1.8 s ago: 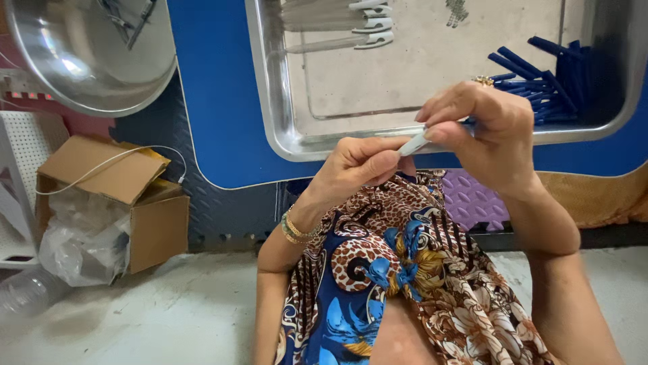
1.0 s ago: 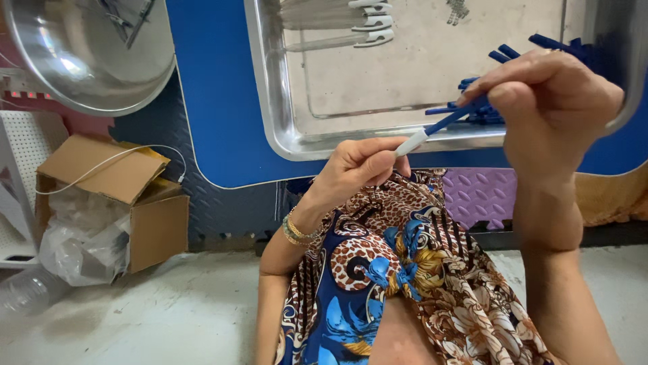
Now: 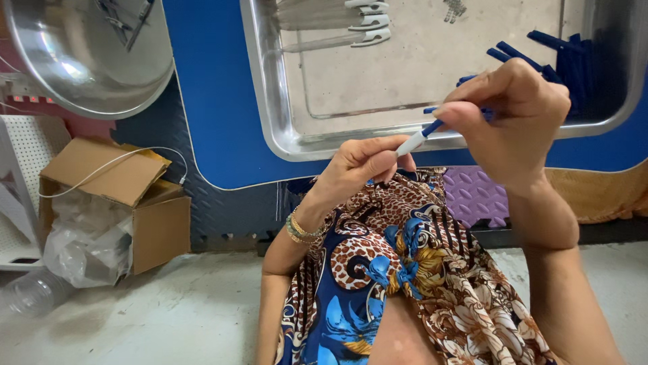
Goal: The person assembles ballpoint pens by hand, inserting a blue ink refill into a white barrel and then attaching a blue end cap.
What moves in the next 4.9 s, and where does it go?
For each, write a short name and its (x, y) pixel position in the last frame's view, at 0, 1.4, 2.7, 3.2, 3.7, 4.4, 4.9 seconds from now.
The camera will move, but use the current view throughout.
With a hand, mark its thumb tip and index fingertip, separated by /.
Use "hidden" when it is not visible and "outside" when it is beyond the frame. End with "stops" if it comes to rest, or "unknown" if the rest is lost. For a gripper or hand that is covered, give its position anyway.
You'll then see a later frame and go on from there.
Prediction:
clear pen barrel with white clip: (407, 147) (396, 143) (129, 84) (143, 52) stops
blue plastic pen tube: (436, 125) (427, 114) (129, 64) hidden hidden hidden hidden
thin blue ink refill: hidden hidden hidden hidden hidden (466, 53) (447, 61)
left hand: (391, 157)/(415, 139) (383, 158)/(407, 141) (137, 97)/(126, 85) (307, 24)/(319, 4) outside (435, 35)/(429, 31) (425, 33)/(430, 31)
right hand: (438, 108)/(467, 103) (427, 104)/(449, 93) unknown

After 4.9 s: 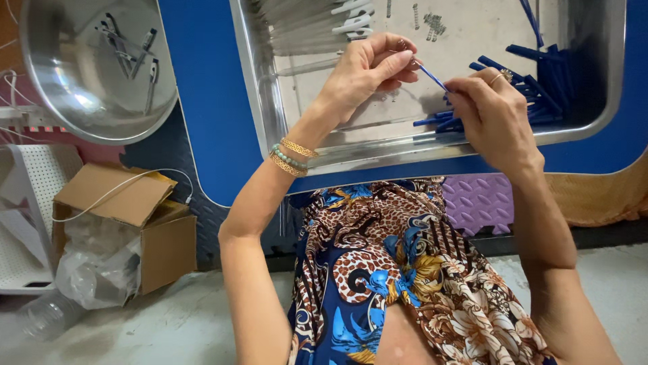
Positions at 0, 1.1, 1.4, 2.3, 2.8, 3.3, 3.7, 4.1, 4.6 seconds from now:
clear pen barrel with white clip: (312, 66) (354, 77) (370, 106) (373, 197) (381, 166) (374, 149) (376, 146) (386, 149) (391, 153)
thin blue ink refill: (433, 78) (436, 120) (423, 112) hidden hidden hidden hidden hidden hidden
small metal spring: (411, 59) (428, 114) (414, 108) hidden hidden hidden hidden hidden hidden
blue plastic pen tube: hidden hidden hidden hidden hidden (414, 151) (429, 132) (426, 118) (421, 123)
left hand: (409, 54)/(414, 52) (346, 79)/(343, 76) (355, 106)/(360, 99) (370, 200)/(374, 182) (387, 184)/(392, 163) (399, 163)/(398, 143) (378, 157)/(393, 132) (380, 163)/(391, 132) (382, 166)/(397, 137)
right hand: (453, 96)/(450, 81) (459, 132)/(449, 119) (456, 130)/(439, 111) (540, 64)/(547, 58) (541, 60)/(552, 58) (424, 159)/(419, 144) (431, 129)/(422, 101) (445, 92)/(436, 90) (429, 106)/(422, 97)

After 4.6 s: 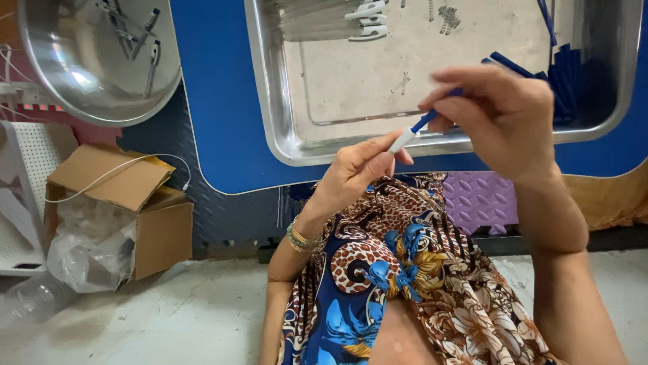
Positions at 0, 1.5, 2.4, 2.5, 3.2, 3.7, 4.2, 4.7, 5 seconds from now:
clear pen barrel with white clip: (399, 144) (388, 139) (399, 150) (395, 151) (402, 152) (402, 154) (398, 155) (276, 133) (157, 102)
blue plastic pen tube: (431, 115) hidden (432, 125) (443, 119) (435, 130) (422, 140) (291, 113) (192, 93) (153, 85)
left hand: (387, 158)/(404, 129) (380, 149)/(395, 127) (385, 161)/(405, 140) (382, 162)/(404, 142) (388, 162)/(409, 142) (389, 163)/(410, 144) (389, 165)/(409, 144) (278, 144)/(287, 146) (165, 109)/(168, 105)
right hand: (441, 98)/(435, 87) (410, 130)/(405, 116) (445, 103)/(444, 110) (481, 78)/(487, 86) (448, 105)/(456, 101) (427, 120)/(445, 113) (410, 156)/(426, 129) (501, 78)/(502, 57) (567, 26)/(572, 19)

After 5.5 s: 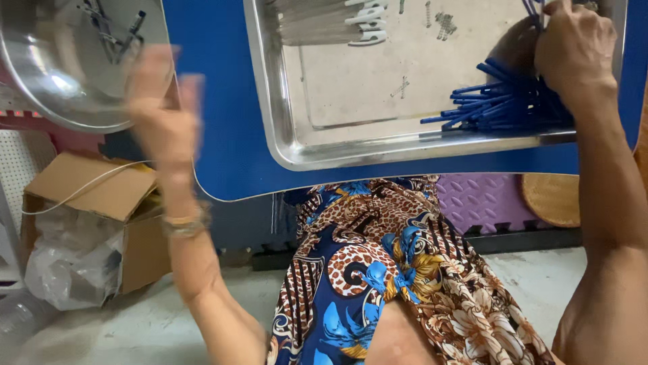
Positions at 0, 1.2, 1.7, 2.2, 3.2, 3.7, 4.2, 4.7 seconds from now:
thin blue ink refill: hidden (449, 69) (445, 59) (455, 47) (441, 58) (418, 94) (417, 95) (419, 83)
small metal spring: hidden hidden (430, 101) hidden hidden (385, 73) (386, 76) (405, 67)
left hand: (192, 72)/(171, 47) (411, 87)/(413, 84) (427, 108)/(434, 91) (431, 102)/(437, 85) (402, 77)/(404, 57) (374, 67)/(374, 47) (377, 70)/(377, 50) (366, 57)/(363, 22)
right hand: (556, 32)/(548, 10) (449, 108)/(457, 95) (437, 96)/(439, 96) (435, 95)/(436, 101) (450, 85)/(455, 73) (450, 118)/(448, 105) (448, 119)/(446, 107) (437, 109)/(436, 99)

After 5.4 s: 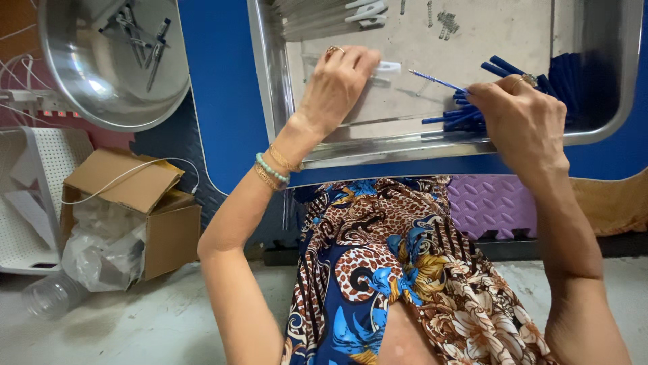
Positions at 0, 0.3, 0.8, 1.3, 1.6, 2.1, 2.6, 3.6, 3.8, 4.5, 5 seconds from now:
thin blue ink refill: (440, 82) (440, 84) (439, 87) (450, 99) (384, 81) (411, 71) (438, 61) (476, 67) (477, 68) hidden hidden
clear pen barrel with white clip: (379, 68) (384, 76) (382, 80) (434, 98) (414, 106) (377, 131) (437, 82) (405, 70) (407, 73) (424, 92) (407, 98)
blue plastic pen tube: hidden hidden hidden hidden hidden (483, 69) (469, 32) (580, 35) (590, 34) (507, 55) (478, 82)
left hand: (377, 68)/(370, 61) (378, 70)/(380, 66) (375, 73)/(377, 71) (403, 105)/(410, 90) (384, 118)/(377, 79) (383, 122)/(375, 86) (403, 97)/(410, 67) (378, 77)/(388, 66) (382, 83)/(398, 60) (400, 102)/(416, 77) (396, 113)/(405, 76)
right hand: (476, 97)/(468, 89) (479, 104)/(470, 92) (488, 107)/(472, 95) (463, 115)/(471, 87) (489, 93)/(488, 80) (485, 82)/(489, 68) (450, 67)/(441, 58) (544, 52)/(535, 54) (553, 53)/(538, 60) (464, 99)/(483, 53) (470, 82)/(462, 71)

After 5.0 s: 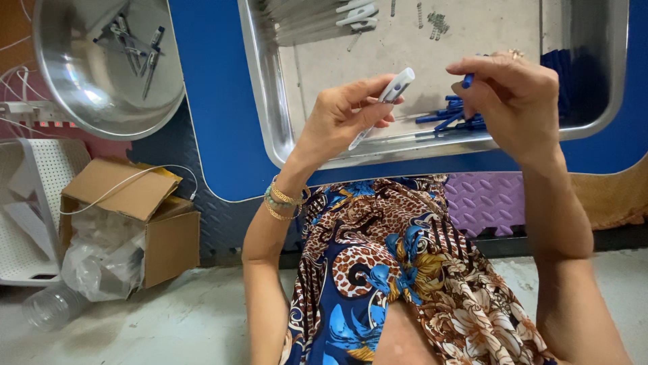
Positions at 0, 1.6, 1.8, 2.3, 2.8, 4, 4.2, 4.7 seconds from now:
clear pen barrel with white clip: (389, 94) (396, 37) (422, 52) (420, 95) (422, 103) (406, 162) (396, 159) (407, 163)
blue plastic pen tube: (469, 79) (488, 61) (487, 65) (514, 60) (494, 79) (436, 155) hidden hidden
left hand: (388, 112)/(397, 75) (395, 2)/outside (415, 75)/(427, 37) (413, 108)/(428, 82) (415, 120)/(429, 92) (398, 176)/(405, 151) (393, 173)/(399, 148) (400, 176)/(403, 153)
right hand: (461, 79)/(452, 69) (468, 68)/(491, 30) (478, 69)/(485, 35) (517, 49)/(540, 33) (480, 72)/(513, 57) (438, 169)/(441, 147) (410, 166)/(412, 147) (430, 154)/(437, 153)

